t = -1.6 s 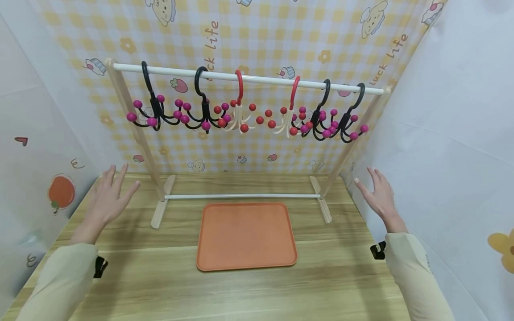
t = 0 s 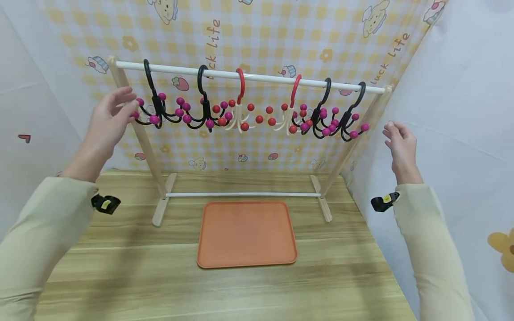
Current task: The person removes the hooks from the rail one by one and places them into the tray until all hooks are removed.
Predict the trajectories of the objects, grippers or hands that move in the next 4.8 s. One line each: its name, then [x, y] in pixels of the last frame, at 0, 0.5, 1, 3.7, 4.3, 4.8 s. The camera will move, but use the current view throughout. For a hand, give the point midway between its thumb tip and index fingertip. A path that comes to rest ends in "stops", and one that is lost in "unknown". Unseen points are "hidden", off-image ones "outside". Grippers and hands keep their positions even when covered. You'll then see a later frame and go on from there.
black multi-prong hook with pink balls: [158, 105] [158, 105] [158, 105] [194, 164] [209, 187] [215, 200]
left hand: [130, 92] [140, 74] [146, 69] [190, 141] [205, 172] [212, 188]
right hand: [390, 123] [383, 107] [379, 104] [374, 105] stops

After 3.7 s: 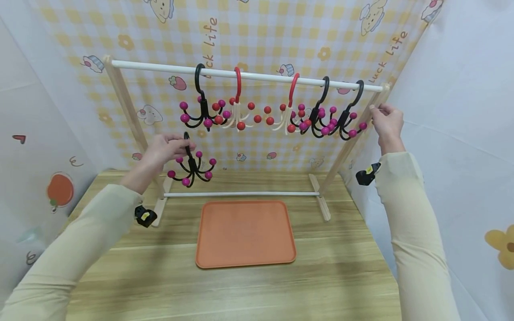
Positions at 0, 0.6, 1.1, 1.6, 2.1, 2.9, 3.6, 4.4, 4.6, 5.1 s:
black multi-prong hook with pink balls: [192, 164] [207, 188] [214, 200] [217, 205] [217, 208] stops
left hand: [187, 141] [202, 172] [211, 188] [215, 194] [214, 198] [210, 162] [201, 101] [199, 80] [200, 78] [201, 76]

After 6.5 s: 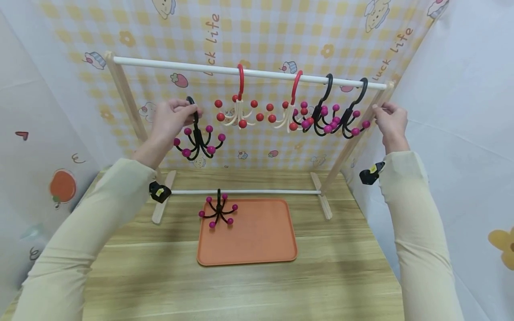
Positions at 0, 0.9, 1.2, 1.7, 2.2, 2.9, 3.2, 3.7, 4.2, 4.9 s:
black multi-prong hook with pink balls: [198, 135] [223, 166] [234, 176] [242, 190] [244, 200] [243, 209] stops
left hand: [192, 105] [222, 143] [233, 157] [243, 174] [246, 186] [244, 199] [244, 199] [236, 173] [237, 125] [235, 82]

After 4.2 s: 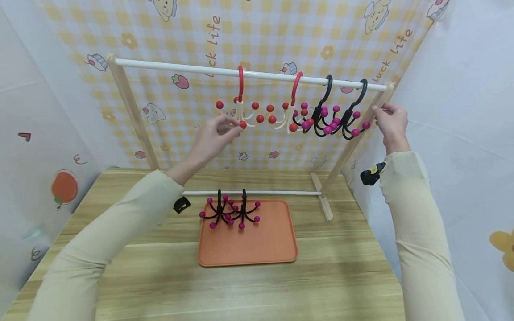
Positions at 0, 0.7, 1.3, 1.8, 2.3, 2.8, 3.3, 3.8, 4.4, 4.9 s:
red and cream multi-prong hook: [240, 108] [240, 107] [241, 107] [242, 107] [240, 101] [236, 120] [249, 150] [259, 167] [272, 184] [273, 196]
left hand: [237, 126] [236, 84] [244, 85] [245, 82] [243, 71] [242, 89] [251, 123] [262, 144] [276, 168] [278, 181]

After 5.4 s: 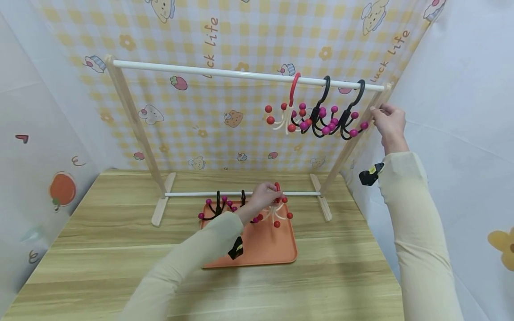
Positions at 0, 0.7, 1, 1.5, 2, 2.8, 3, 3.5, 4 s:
left hand: [279, 193] [275, 200] [275, 200] [275, 200] [266, 189] [221, 128] [204, 113] [157, 84] [111, 68]

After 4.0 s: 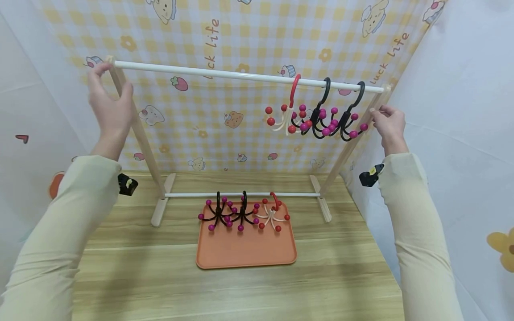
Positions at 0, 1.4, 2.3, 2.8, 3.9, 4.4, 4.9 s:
red and cream multi-prong hook: [289, 113] [289, 113] [289, 113] [289, 113] [279, 107] [259, 149] [240, 180]
left hand: [113, 69] [123, 99] stops
right hand: [375, 103] [376, 101] [330, 96] [293, 95] [280, 78] [255, 120] [235, 158]

